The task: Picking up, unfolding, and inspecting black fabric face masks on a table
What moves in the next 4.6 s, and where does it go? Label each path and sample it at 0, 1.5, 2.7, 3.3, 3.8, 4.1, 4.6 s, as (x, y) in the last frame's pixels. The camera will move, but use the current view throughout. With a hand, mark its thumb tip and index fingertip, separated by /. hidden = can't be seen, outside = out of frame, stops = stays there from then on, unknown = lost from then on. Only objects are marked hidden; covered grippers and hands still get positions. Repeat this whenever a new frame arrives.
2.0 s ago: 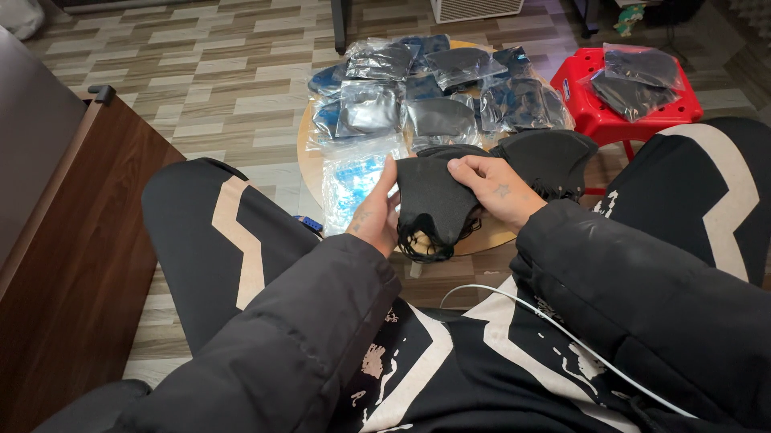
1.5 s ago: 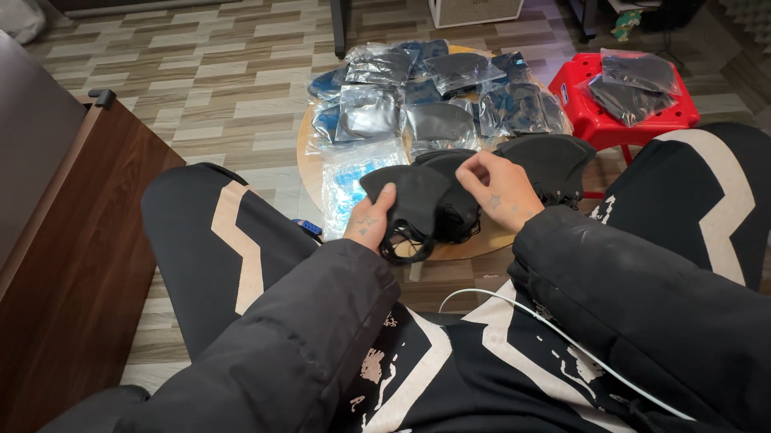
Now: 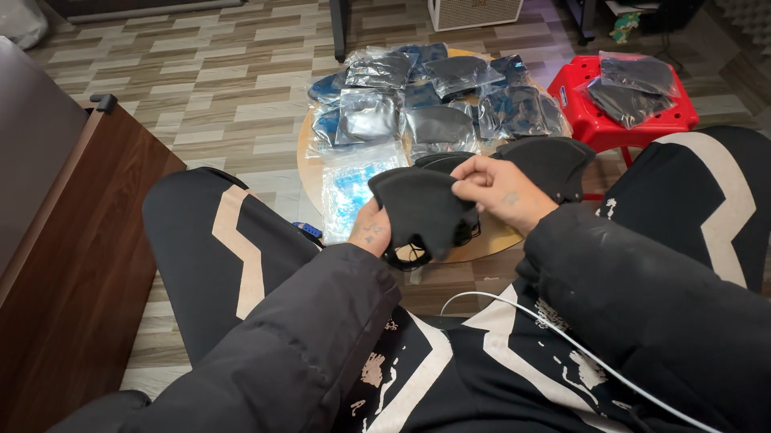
stack of black fabric masks: (407, 204) (433, 205) (408, 205) (398, 201) (417, 207) (423, 207) (430, 204)
black fabric mask: hidden (454, 159) (458, 173) (478, 184) (429, 209) hidden hidden
left hand: (404, 182)/(392, 189) (390, 161)/(407, 165) (390, 191)/(378, 199) (379, 189)/(371, 198) (408, 184)/(400, 190) (405, 163)/(405, 189) (388, 163)/(407, 168)
right hand: (460, 188)/(457, 179) (449, 174)/(441, 191) (486, 172)/(495, 161) (504, 157)/(498, 153) (456, 193)/(457, 183) (456, 192)/(454, 199) (452, 180)/(448, 199)

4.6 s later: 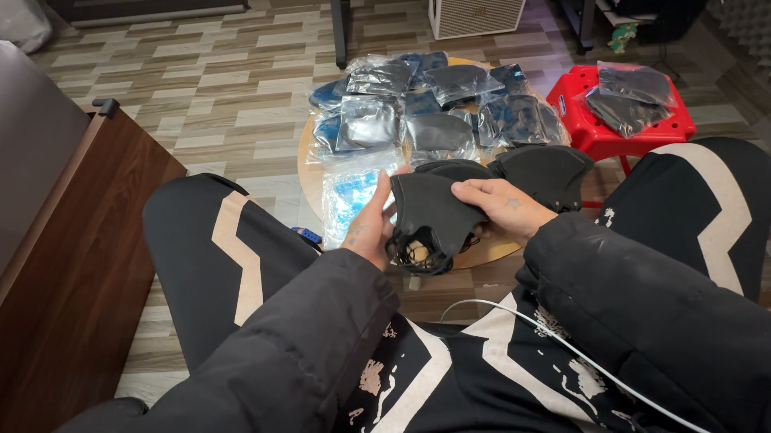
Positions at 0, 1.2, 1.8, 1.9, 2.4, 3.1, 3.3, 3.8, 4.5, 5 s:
stack of black fabric masks: (431, 212) (408, 211) (409, 211) (410, 212) (397, 206) (422, 221) (425, 222) (433, 213) (433, 216) (406, 211)
black fabric mask: (453, 167) (453, 167) (461, 180) (462, 181) (497, 184) (435, 229) (435, 231) hidden hidden hidden
left hand: (391, 171)/(409, 175) (396, 195)/(383, 202) (397, 197)/(381, 201) (396, 197)/(380, 201) (386, 190)/(370, 195) (422, 196)/(406, 196) (417, 180)/(412, 198) (387, 175)/(404, 175) (402, 181)/(414, 189) (387, 198)/(376, 204)
right hand: (453, 188)/(450, 206) (471, 201)/(483, 168) (486, 176)/(494, 168) (487, 172)/(492, 165) (521, 159)/(516, 158) (457, 203)/(463, 196) (454, 199)/(461, 192) (453, 189)/(449, 205) (447, 180)/(442, 195) (466, 203)/(467, 195)

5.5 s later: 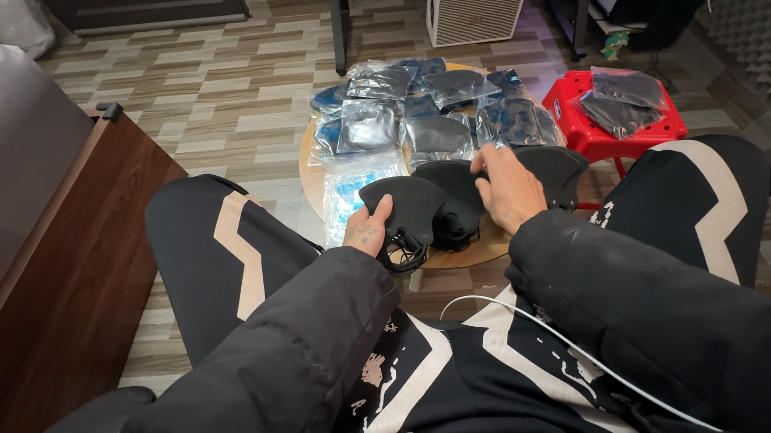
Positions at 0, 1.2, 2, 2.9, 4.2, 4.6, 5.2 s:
stack of black fabric masks: (406, 210) (420, 214) (428, 214) (402, 206) (396, 201) (411, 214) (430, 209)
black fabric mask: (453, 182) (430, 209) hidden hidden hidden hidden hidden
black fabric mask: hidden (448, 172) (448, 172) (448, 172) (454, 216) (422, 207) hidden
left hand: (394, 196)/(378, 201) (402, 170)/(400, 193) (384, 172)/(409, 169) (387, 196)/(375, 203) (394, 191)/(383, 197) (409, 191)/(396, 194) (398, 175)/(404, 185)
right hand: (479, 181)/(478, 170) (448, 193)/(455, 187) (444, 184)/(436, 200) (465, 209)/(467, 196) (467, 186)/(459, 184) (448, 190)/(452, 188) (444, 179)/(444, 197)

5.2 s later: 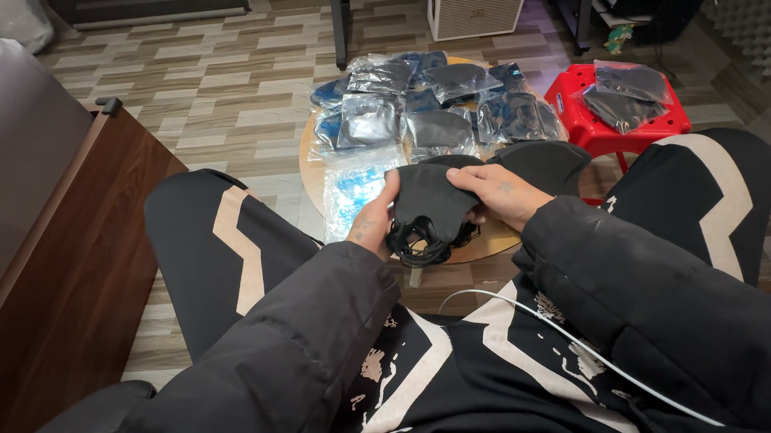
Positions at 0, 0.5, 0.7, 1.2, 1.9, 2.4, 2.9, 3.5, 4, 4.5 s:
stack of black fabric masks: (431, 204) (432, 210) (438, 213) (442, 199) (487, 171) (478, 175) (474, 177) (475, 176) (466, 184) (473, 107)
clear plastic bag: (360, 189) (360, 189) (360, 189) (360, 189) (360, 189) (360, 189) (373, 189) (376, 190) (380, 193) (380, 179)
left hand: (400, 170)/(405, 181) (388, 165)/(411, 163) (405, 180)/(411, 177) (415, 194)/(409, 191) (388, 213)/(366, 200) (372, 211)/(358, 202) (359, 209)/(348, 205) (355, 201)/(346, 199) (360, 186)/(356, 187) (385, 164)/(380, 167)
right hand: (446, 174)/(445, 192) (443, 178)/(439, 195) (440, 176)/(441, 192) (439, 184)/(442, 187) (490, 157)/(495, 161) (475, 162)/(483, 165) (476, 164)/(479, 166) (476, 164)/(481, 166) (465, 171)/(471, 168) (480, 105)/(474, 85)

